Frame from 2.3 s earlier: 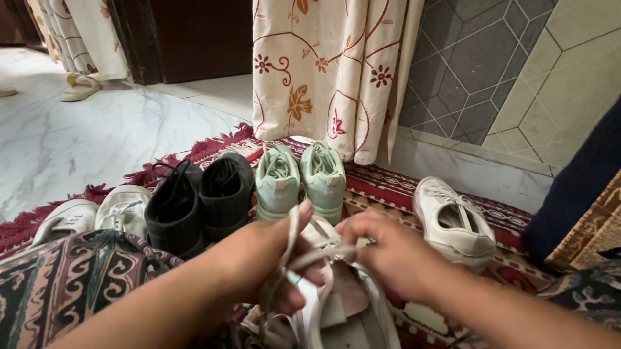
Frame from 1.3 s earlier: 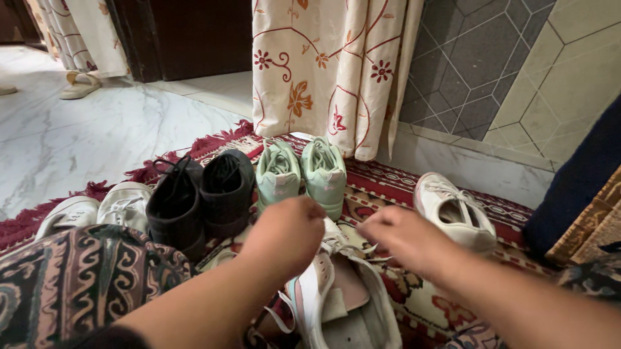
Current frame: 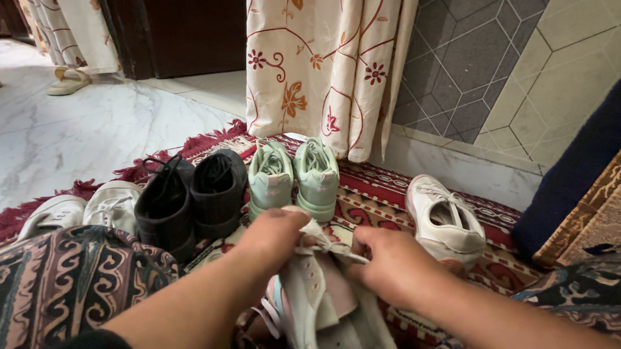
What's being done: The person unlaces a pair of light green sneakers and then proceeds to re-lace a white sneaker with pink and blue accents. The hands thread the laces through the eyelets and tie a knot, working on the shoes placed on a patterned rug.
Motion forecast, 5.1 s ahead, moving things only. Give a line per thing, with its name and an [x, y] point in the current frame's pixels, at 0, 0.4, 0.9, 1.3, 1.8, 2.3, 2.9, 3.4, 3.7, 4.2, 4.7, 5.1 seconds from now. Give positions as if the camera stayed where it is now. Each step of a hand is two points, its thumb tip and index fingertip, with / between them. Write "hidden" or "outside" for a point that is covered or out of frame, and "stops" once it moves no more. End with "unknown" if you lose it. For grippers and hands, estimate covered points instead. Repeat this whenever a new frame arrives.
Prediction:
white shoelace: [320, 248] [274, 224] [278, 227] [320, 250] [290, 243] [275, 243] [315, 244] [284, 242] [313, 246] [339, 248] [336, 254] [337, 257]
left hand: [306, 215]/[314, 232] [196, 165]/[204, 172] [227, 197]/[216, 198] [303, 259]/[291, 255] [277, 195]/[276, 202] [247, 196]/[204, 201] [298, 231]/[292, 230] [251, 206]/[240, 212] [289, 231]/[258, 218] [326, 255]/[321, 232] [322, 243]/[317, 239] [320, 243]/[312, 233]
right hand: [346, 274]/[359, 256] [358, 272]/[369, 261] [357, 273]/[369, 262] [339, 261]/[355, 244] [320, 274]/[342, 278] [325, 274]/[344, 279] [321, 274]/[345, 281] [324, 273]/[346, 281] [344, 273]/[356, 252] [356, 254]/[363, 239] [344, 269]/[342, 252] [339, 271]/[340, 256]

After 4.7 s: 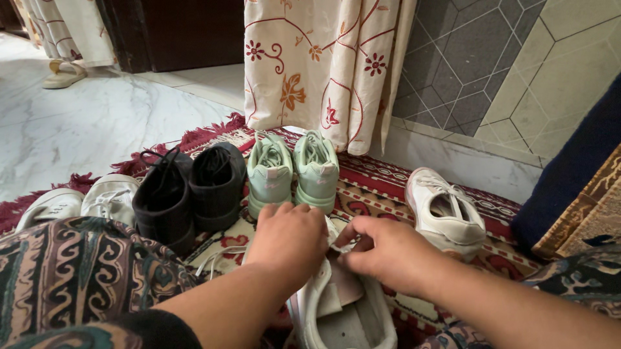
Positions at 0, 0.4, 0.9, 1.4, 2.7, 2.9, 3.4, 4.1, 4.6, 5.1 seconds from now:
white shoelace: [335, 247] [335, 250] [269, 257] [336, 246] [338, 243] [337, 242] [333, 242] [321, 222] [331, 238] [324, 235]
left hand: [320, 236]/[315, 232] [319, 236]/[311, 226] [297, 136]/[293, 154] [325, 236]/[315, 230] [319, 260]/[312, 244] [318, 267]/[316, 247] [324, 269]/[321, 248] [313, 197]/[323, 213] [329, 227]/[313, 246] [316, 202]/[308, 244]
right hand: [343, 262]/[341, 245] [337, 263]/[339, 249] [336, 264]/[340, 252] [344, 267]/[333, 226] [355, 255]/[356, 239] [355, 254]/[357, 239] [354, 252]/[355, 240] [350, 257]/[353, 244] stops

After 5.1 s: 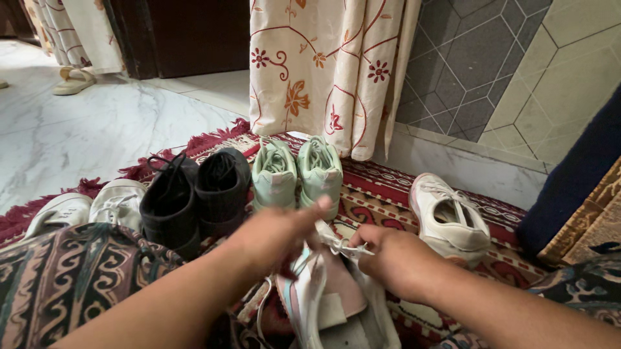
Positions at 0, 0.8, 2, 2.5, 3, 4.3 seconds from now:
white shoelace: [328, 240] [296, 244] [343, 251] [323, 242] [300, 198] [337, 246]
left hand: [320, 207]/[312, 249] [269, 171]/[293, 173] [319, 242]/[319, 234] [321, 238]/[313, 240] [249, 115]/[263, 123] [312, 252]/[308, 247]

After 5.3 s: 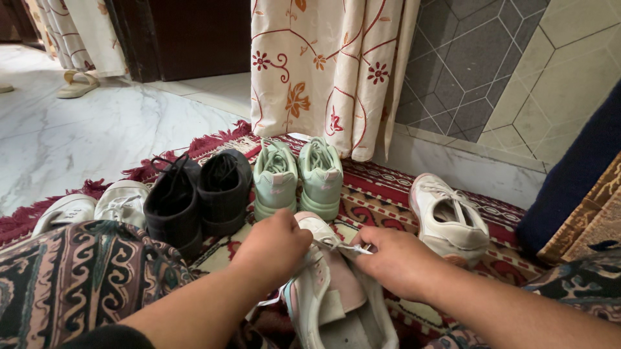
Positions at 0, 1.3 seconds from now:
left hand: [304, 233]/[293, 237] [313, 237]/[307, 237]

